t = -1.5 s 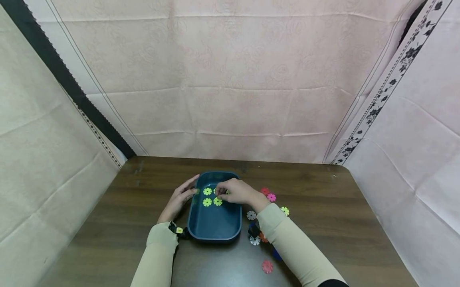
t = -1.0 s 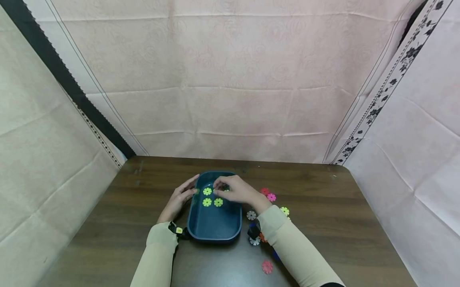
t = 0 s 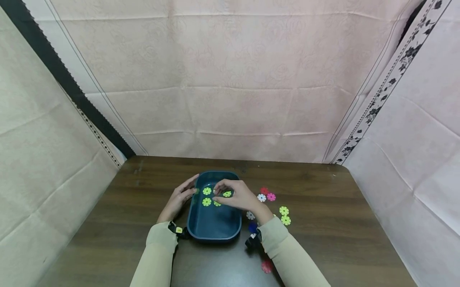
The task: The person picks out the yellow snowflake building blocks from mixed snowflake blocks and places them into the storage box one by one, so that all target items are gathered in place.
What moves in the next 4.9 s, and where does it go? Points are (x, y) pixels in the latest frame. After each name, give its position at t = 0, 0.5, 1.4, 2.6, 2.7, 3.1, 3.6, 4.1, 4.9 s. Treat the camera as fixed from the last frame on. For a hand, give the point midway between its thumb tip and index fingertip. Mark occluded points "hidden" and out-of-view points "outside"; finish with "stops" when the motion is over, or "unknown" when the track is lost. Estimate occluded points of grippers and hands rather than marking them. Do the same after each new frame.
right hand: (213, 195) (218, 197) (261, 195) (282, 209) stops

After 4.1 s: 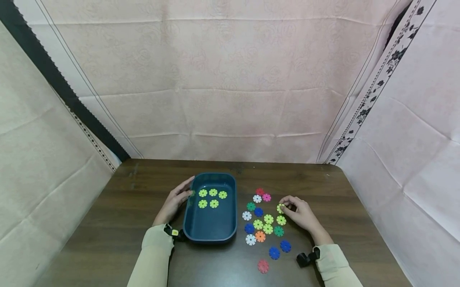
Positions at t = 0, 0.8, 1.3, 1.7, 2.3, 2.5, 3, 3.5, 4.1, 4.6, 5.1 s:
yellow snowflake block: (280, 209) (281, 209) (279, 207) (272, 204) (255, 196) (249, 194) (227, 193) (224, 202) stops
right hand: (279, 206) (279, 206) (277, 205) (270, 201) (254, 193) (247, 191) (225, 191) (218, 201) (212, 198) stops

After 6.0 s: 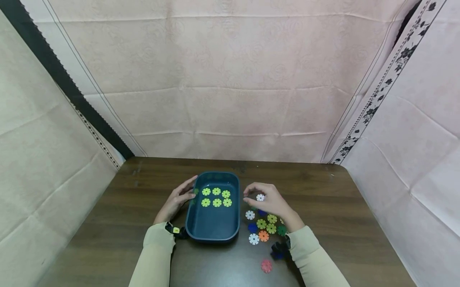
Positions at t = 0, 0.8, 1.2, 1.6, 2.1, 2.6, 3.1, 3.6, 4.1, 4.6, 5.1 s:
yellow snowflake block: (285, 220) (285, 220) (285, 220) (284, 219) (285, 218) (287, 217) (288, 215) (269, 206) (231, 201) (205, 213) (202, 213)
right hand: (243, 198) (288, 211) (290, 215) (286, 217) (286, 218) (288, 217) (291, 213) (270, 203) (230, 197) (204, 207) (202, 207)

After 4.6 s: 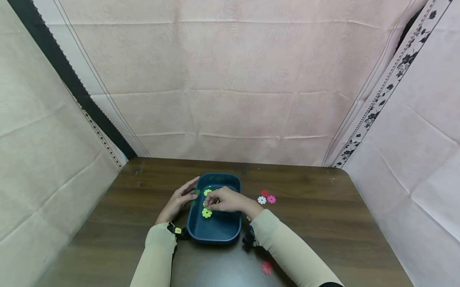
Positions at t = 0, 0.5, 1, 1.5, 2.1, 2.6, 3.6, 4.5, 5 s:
right hand: (206, 208) (204, 208) (202, 204) (203, 201) (209, 200) (216, 200) (244, 200) (282, 213) (278, 218)

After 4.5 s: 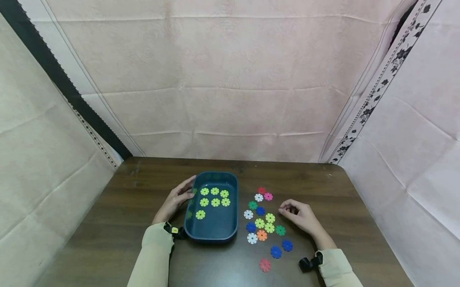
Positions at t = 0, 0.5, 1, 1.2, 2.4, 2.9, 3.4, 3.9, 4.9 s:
yellow snowflake block: (270, 218) (270, 218) (269, 218) (271, 216) (274, 213) (274, 213) (274, 213) (274, 212) (230, 200)
right hand: (279, 210) (275, 216) (271, 215) (271, 216) (273, 213) (273, 213) (273, 213) (273, 213) (230, 199)

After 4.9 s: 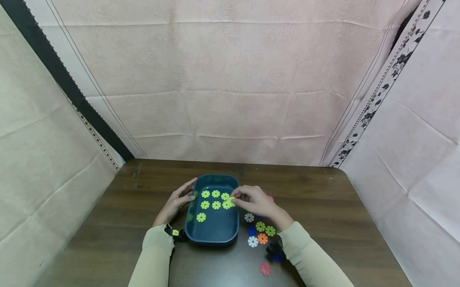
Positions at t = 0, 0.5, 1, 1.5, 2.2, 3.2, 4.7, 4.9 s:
yellow snowflake block: (231, 203) (213, 210) (214, 216) stops
right hand: (231, 201) (210, 209) (209, 211) (209, 204) (213, 204) (225, 203) (274, 218) (274, 224)

